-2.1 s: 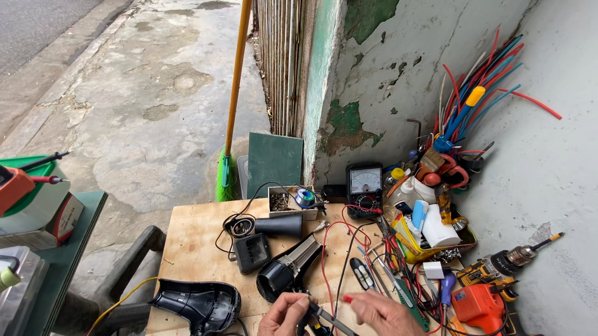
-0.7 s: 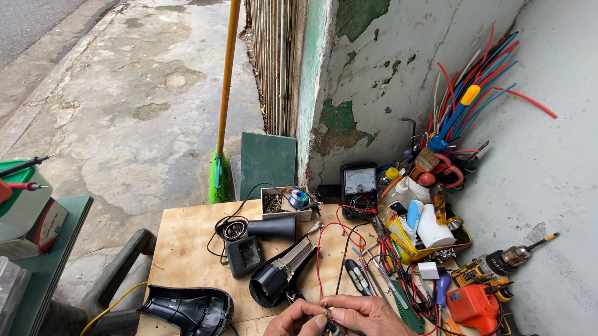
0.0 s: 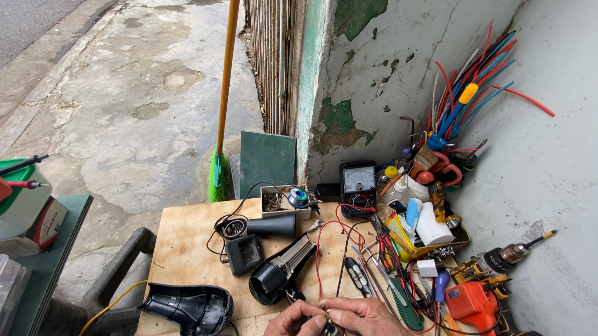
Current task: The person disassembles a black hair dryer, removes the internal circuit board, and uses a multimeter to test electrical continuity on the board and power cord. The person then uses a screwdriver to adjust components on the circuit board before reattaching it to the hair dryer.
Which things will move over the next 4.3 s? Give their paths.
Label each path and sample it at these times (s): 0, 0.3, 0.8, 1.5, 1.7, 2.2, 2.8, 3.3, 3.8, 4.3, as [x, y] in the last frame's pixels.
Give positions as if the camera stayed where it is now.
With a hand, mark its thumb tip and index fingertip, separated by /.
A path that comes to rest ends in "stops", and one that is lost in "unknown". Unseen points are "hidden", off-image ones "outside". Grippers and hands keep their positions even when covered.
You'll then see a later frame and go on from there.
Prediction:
opened black hair dryer with heater and circuit board: [283, 273] [283, 273] [283, 273] [283, 273] [283, 273] [288, 273] [299, 271] stops
black power cord with plug: [327, 326] [309, 322] [258, 335] outside stops
red-lead multimeter probe: hidden [320, 304] [332, 309] [345, 315] [344, 322] [343, 325] [337, 334] [334, 333] [334, 331] [339, 324]
black-lead multimeter probe with metal clip: [335, 329] outside [338, 324] [332, 307] [331, 314] [330, 317] [324, 323] [322, 321] [321, 321] [327, 315]
left hand: [324, 318]/[324, 320] [310, 307]/[312, 316] [247, 315]/[245, 315] outside/[296, 330] outside/[303, 327] outside/[306, 327] outside/[306, 328] outside/[305, 329] outside/[308, 326] outside/[309, 328]
right hand: [332, 314]/[318, 306] [330, 315]/[315, 301] [533, 266]/[522, 250] [336, 316]/[337, 320] [336, 322]/[334, 331] [336, 326]/[334, 334] [329, 334]/outside [328, 333]/outside [327, 333]/outside [325, 326]/[324, 329]

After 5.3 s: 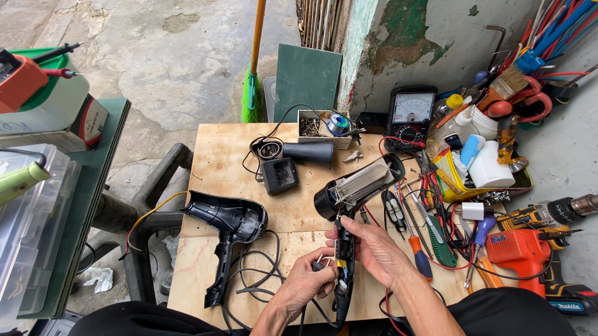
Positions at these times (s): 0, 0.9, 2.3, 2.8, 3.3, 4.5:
opened black hair dryer with heater and circuit board: [346, 196] [368, 179] [343, 189] [336, 195] [332, 197] [324, 206]
black power cord with plug: [319, 265] hidden [292, 240] stops
left hand: [337, 273]/[346, 258] [320, 234]/[317, 212] [341, 233]/[337, 226] [336, 231]/[334, 228] [335, 232]/[333, 228] [333, 238]/[332, 235]
right hand: [344, 219]/[332, 232] [371, 202]/[351, 202] [346, 230]/[341, 211] [343, 236]/[333, 214] [341, 238]/[328, 217] [340, 246]/[340, 223]

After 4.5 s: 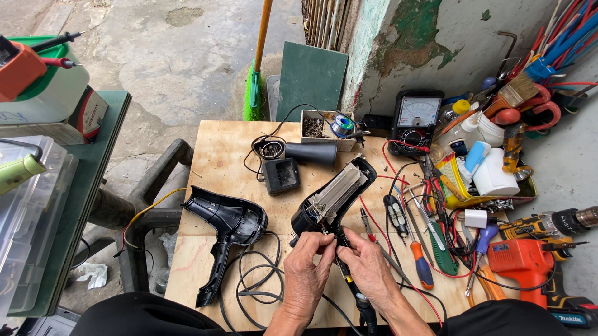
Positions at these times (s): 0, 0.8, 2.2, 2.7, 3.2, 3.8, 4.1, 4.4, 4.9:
opened black hair dryer with heater and circuit board: [326, 209] [329, 206] [341, 203] [343, 203] [349, 203] [350, 203] [350, 203] [350, 201] [342, 204]
left hand: [334, 242]/[333, 239] [335, 249]/[337, 233] [329, 240]/[334, 238] [338, 246]/[341, 235] [345, 250]/[348, 236] [350, 257]/[354, 240] [350, 257]/[355, 238] [317, 232]/[321, 238] [312, 224]/[320, 215]
right hand: [341, 250]/[341, 227] [343, 246]/[340, 224] [350, 231]/[345, 233] [349, 233]/[343, 232] [359, 230]/[352, 236] [369, 232]/[359, 231] [368, 232]/[357, 231] [357, 234]/[348, 233] [348, 241]/[348, 232]

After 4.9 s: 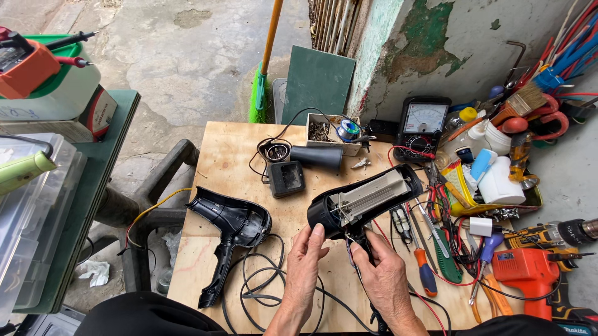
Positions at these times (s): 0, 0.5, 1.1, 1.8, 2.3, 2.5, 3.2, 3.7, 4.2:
opened black hair dryer with heater and circuit board: [348, 209] [345, 210] [343, 210] [339, 214] [356, 211] [354, 211] [351, 215] [348, 217] [358, 203]
left hand: [318, 228]/[326, 220] [310, 226]/[329, 231] [309, 225]/[324, 218] [305, 224]/[323, 225] [314, 230]/[313, 215] [322, 233]/[318, 212] [317, 230]/[314, 212] [317, 230]/[311, 218] [354, 268]/[350, 262]
right hand: [353, 247]/[353, 237] [351, 250]/[357, 232] [350, 249]/[350, 234] [349, 250]/[351, 231] [363, 240]/[355, 246] [365, 239]/[354, 246] [365, 241]/[351, 249] [360, 244]/[351, 253] [363, 233]/[356, 235]

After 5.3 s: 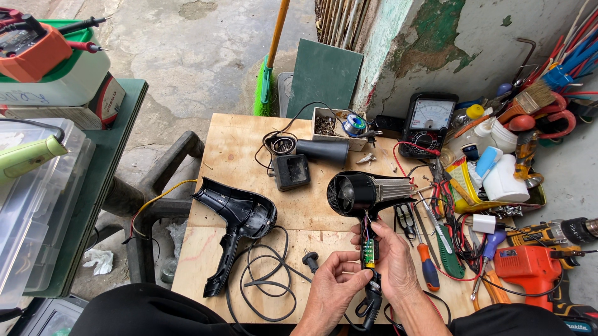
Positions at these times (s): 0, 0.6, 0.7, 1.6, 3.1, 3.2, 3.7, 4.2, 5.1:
opened black hair dryer with heater and circuit board: [367, 194] [366, 195] [366, 195] [359, 195] [358, 188] stops
left hand: [371, 274]/[362, 258] [367, 273]/[362, 259] [366, 273]/[361, 260] [356, 284]/[366, 258] [361, 288]/[355, 264] [365, 292]/[359, 263] [363, 288]/[361, 261] [360, 287]/[357, 258] [340, 273]/[343, 267]
right hand: [374, 225]/[363, 223] [372, 227]/[363, 223] [371, 227]/[362, 223] [361, 223]/[357, 219] [369, 268]/[364, 260] [368, 270]/[363, 260] [367, 269]/[364, 251] [362, 258]/[358, 245] [360, 251]/[359, 244]

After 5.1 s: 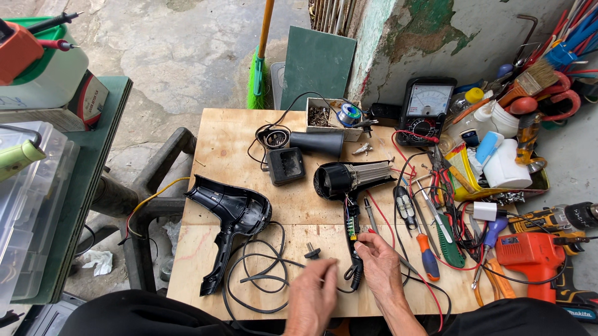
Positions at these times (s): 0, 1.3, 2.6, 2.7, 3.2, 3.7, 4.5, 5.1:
black power cord with plug: [313, 253] [311, 258] [322, 256] [321, 256] [321, 258] [314, 253] [342, 259] [343, 258]
red-lead multimeter probe: [373, 232] [427, 250] [379, 270] [378, 270] [383, 272] [385, 260] [388, 239] [375, 234]
black-lead multimeter probe with metal clip: [371, 217] [411, 239] [355, 268] [355, 268] [356, 270] [355, 249] [371, 269] [363, 266]
left hand: [336, 269]/[339, 262] [311, 239]/[316, 235] [315, 243]/[329, 245] [316, 244]/[329, 246] [316, 245]/[326, 249] [307, 245]/[314, 248] [339, 250]/[349, 252] [337, 248]/[346, 252]
right hand: [357, 245]/[356, 237] [421, 253]/[417, 239] [371, 280]/[371, 287] [371, 280]/[371, 287] [377, 275]/[373, 270] outside [370, 234]/[366, 224] [359, 234]/[359, 237]

